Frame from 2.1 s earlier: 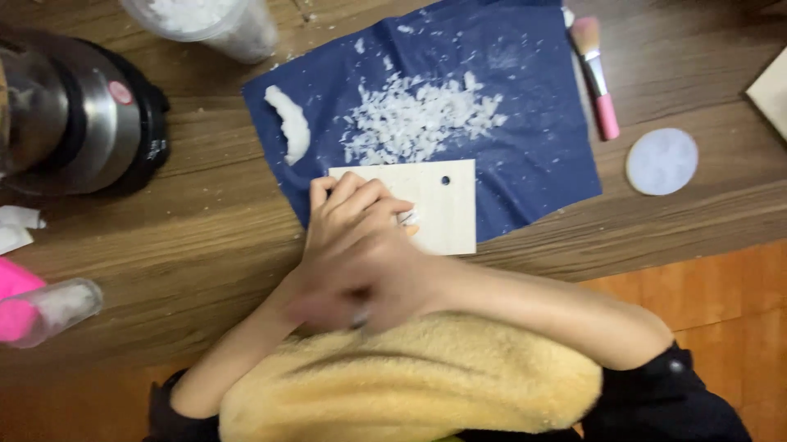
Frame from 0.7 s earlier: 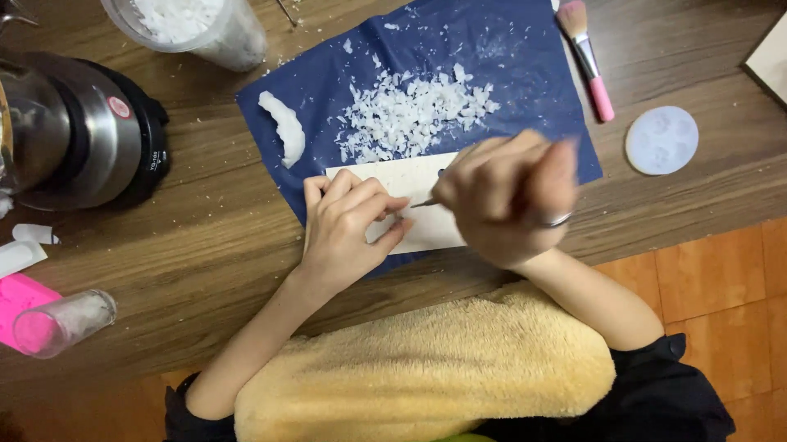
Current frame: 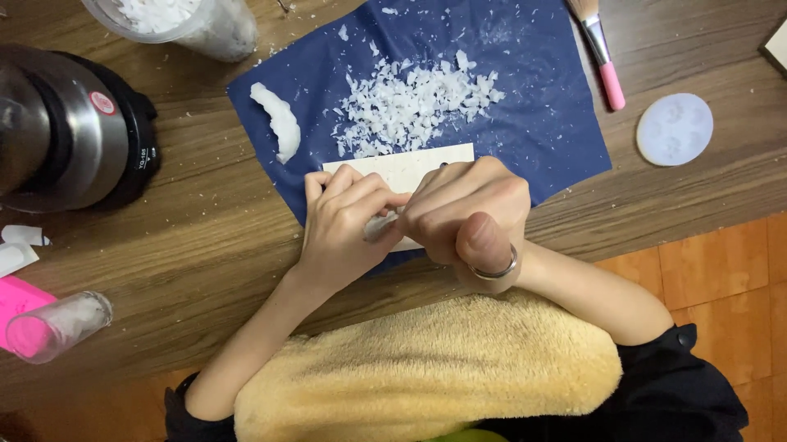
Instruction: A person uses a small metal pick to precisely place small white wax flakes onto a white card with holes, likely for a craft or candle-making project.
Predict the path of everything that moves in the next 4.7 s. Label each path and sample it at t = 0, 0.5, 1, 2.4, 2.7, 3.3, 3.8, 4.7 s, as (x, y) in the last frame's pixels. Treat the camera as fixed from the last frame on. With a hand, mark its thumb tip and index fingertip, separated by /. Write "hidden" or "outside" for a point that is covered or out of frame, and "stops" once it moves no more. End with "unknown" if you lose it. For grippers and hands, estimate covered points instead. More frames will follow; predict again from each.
thin metal pick: hidden hidden hidden (413, 203) (402, 212) (386, 226) (375, 235) (383, 246)
small white wax piece: (389, 217) hidden hidden (399, 199) (399, 200) (404, 197) stops
left hand: (418, 211)/(407, 212) (387, 203)/(370, 227) (398, 216)/(384, 221) (416, 206)/(383, 207) (412, 203)/(387, 209) (388, 176)/(383, 208) (403, 202)/(395, 204) (409, 196)/(403, 178)
right hand: (469, 222)/(473, 259) (336, 241)/(371, 260) (348, 114)/(389, 180) (557, 166)/(503, 232) (496, 235)/(475, 257) (363, 324)/(381, 297) (289, 365)/(329, 326) (325, 388)/(351, 340)

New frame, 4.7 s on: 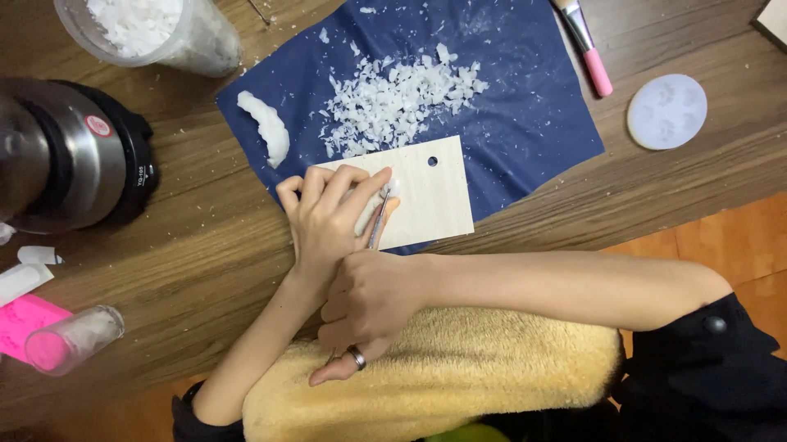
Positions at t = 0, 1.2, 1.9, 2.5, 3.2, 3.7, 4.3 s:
thin metal pick: (373, 243) (429, 235) (456, 189) (466, 224) hidden hidden hidden
left hand: (396, 192)/(389, 175) (385, 198)/(389, 175) (403, 209)/(380, 140) (387, 194)/(381, 173) (390, 215)/(390, 180) (382, 189)/(386, 189) (388, 190)/(380, 185)
right hand: (320, 384)/(346, 337) (421, 309)/(422, 269) (504, 238)/(448, 206) (527, 267)/(478, 244) (364, 220)/(355, 218) (415, 231)/(439, 250) (390, 189)/(382, 230)

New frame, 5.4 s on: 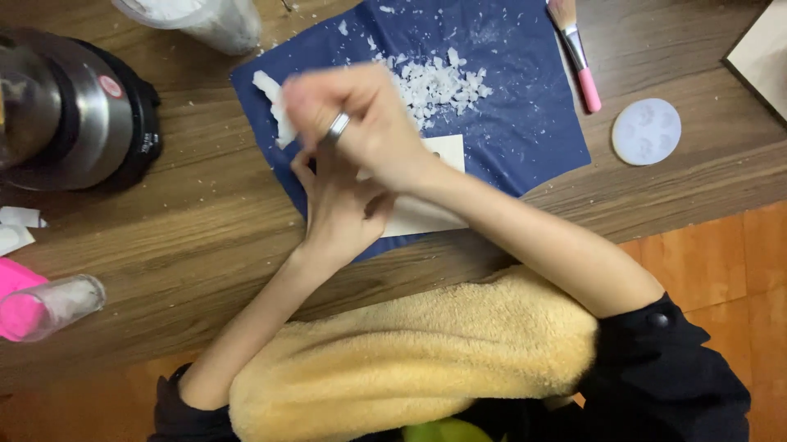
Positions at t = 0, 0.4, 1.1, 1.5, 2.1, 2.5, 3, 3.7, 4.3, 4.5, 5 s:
thin metal pick: hidden (447, 114) hidden hidden hidden hidden (445, 119) (451, 134) (444, 149) (437, 151) (421, 154)
left hand: (392, 186)/(381, 146) (400, 177)/(404, 172) (386, 181)/(393, 174) (388, 178)/(396, 168) (381, 179)/(382, 155) (392, 178)/(387, 156) (406, 175)/(411, 168) (403, 169)/(417, 158) (394, 172)/(411, 162) (401, 171)/(406, 174) (386, 186)/(393, 169)
right hand: (297, 103)/(290, 126) outside/(507, 61) (435, 186)/(429, 225) (451, 175)/(431, 222) (335, 189)/(359, 214) (293, 145)/(322, 184) (527, 5)/(490, 59) (489, 116)/(450, 165) (459, 147)/(424, 185) (432, 117)/(409, 160) (336, 133)/(365, 173)

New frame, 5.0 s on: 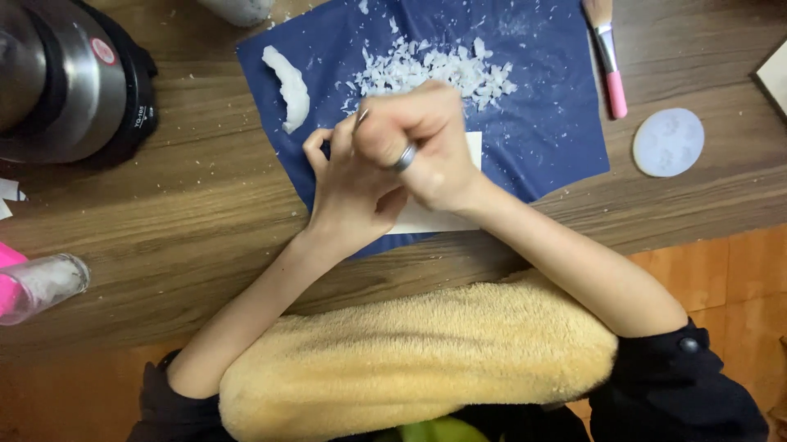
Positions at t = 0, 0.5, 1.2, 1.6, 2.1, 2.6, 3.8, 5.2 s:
thin metal pick: (451, 159) (434, 160) (521, 102) (576, 82) (571, 75) (454, 100) (438, 171) (440, 170)
small white wax piece: hidden hidden (435, 166) (402, 147) (355, 121) (301, 91) (389, 127) (352, 132)
left hand: (396, 182)/(405, 165) (420, 183)/(408, 172) (372, 132)/(367, 84) (394, 116)/(405, 94) (468, 169)/(468, 98) (307, 106)/(343, 96) (401, 145)/(410, 179) (354, 130)/(380, 117)
right hand: (362, 129)/(385, 173) (448, 110)/(457, 148) (626, 1)/(596, 54) (698, 2)/(641, 45) outside/(629, 36) (523, 86)/(471, 89) (419, 169)/(383, 123) (424, 163)/(390, 140)

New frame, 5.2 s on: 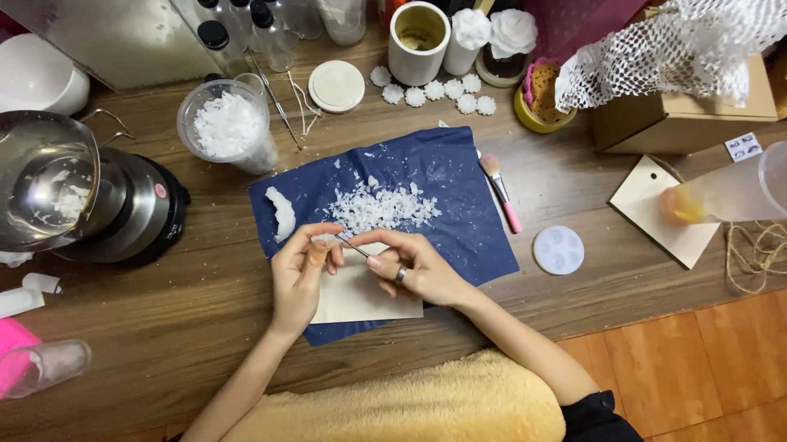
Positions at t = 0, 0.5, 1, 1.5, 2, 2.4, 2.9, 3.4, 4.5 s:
thin metal pick: (382, 264) (390, 268) (393, 268) (383, 282) (382, 294) (383, 296) (382, 285) (385, 281) (383, 288)
small white wax piece: (325, 239) (325, 238) (327, 242) (347, 261) (358, 278) (359, 280) (357, 273) (348, 267) (355, 278)
left hand: (323, 237)/(343, 229) (326, 236)/(341, 228) (334, 243)/(343, 251) (357, 267)/(351, 267) (359, 289)/(353, 290) (349, 288)/(363, 275) (351, 276)/(361, 261) (347, 269)/(357, 258) (354, 274)/(363, 270)
right hand: (370, 259)/(348, 244) (374, 263)/(374, 285) (375, 254)/(351, 226) (376, 279)/(348, 248) (381, 291)/(354, 266) (384, 293)/(357, 268) (378, 284)/(354, 257) (379, 283)/(354, 254) (376, 291)/(358, 275)

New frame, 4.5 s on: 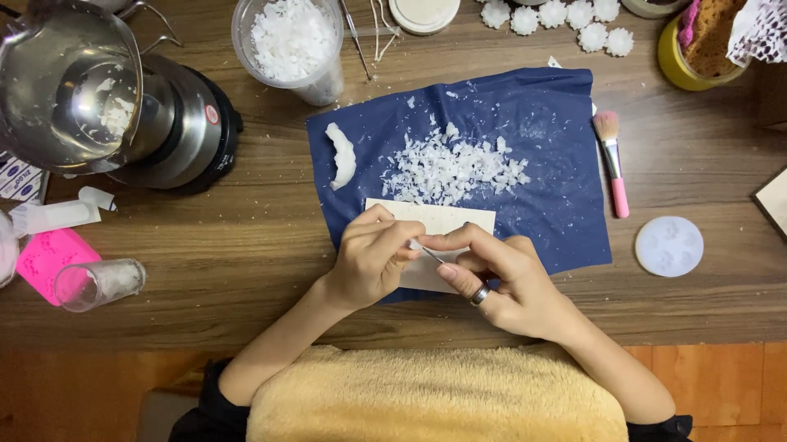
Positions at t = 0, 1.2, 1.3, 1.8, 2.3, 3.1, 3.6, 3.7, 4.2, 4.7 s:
small white wax piece: (414, 244) (395, 225) (399, 231) (406, 236) (406, 241) (414, 235) (413, 243) (413, 241) (412, 243) (412, 220)
left hand: (419, 246)/(428, 240) (391, 228)/(412, 230) (397, 236)/(418, 234) (413, 233)/(426, 227) (408, 253)/(419, 241) (415, 239)/(425, 244) (411, 242)/(428, 258) (410, 242)/(425, 261) (396, 227)/(417, 276) (406, 222)/(435, 231)
right hand: (444, 271)/(426, 249) (434, 275)/(423, 264) (440, 268)/(420, 259) (443, 264)/(417, 232) (445, 266)/(416, 236) (447, 262)/(422, 234) (445, 263)/(419, 233) (444, 265)/(419, 234) (451, 261)/(424, 233) (443, 253)/(421, 203)

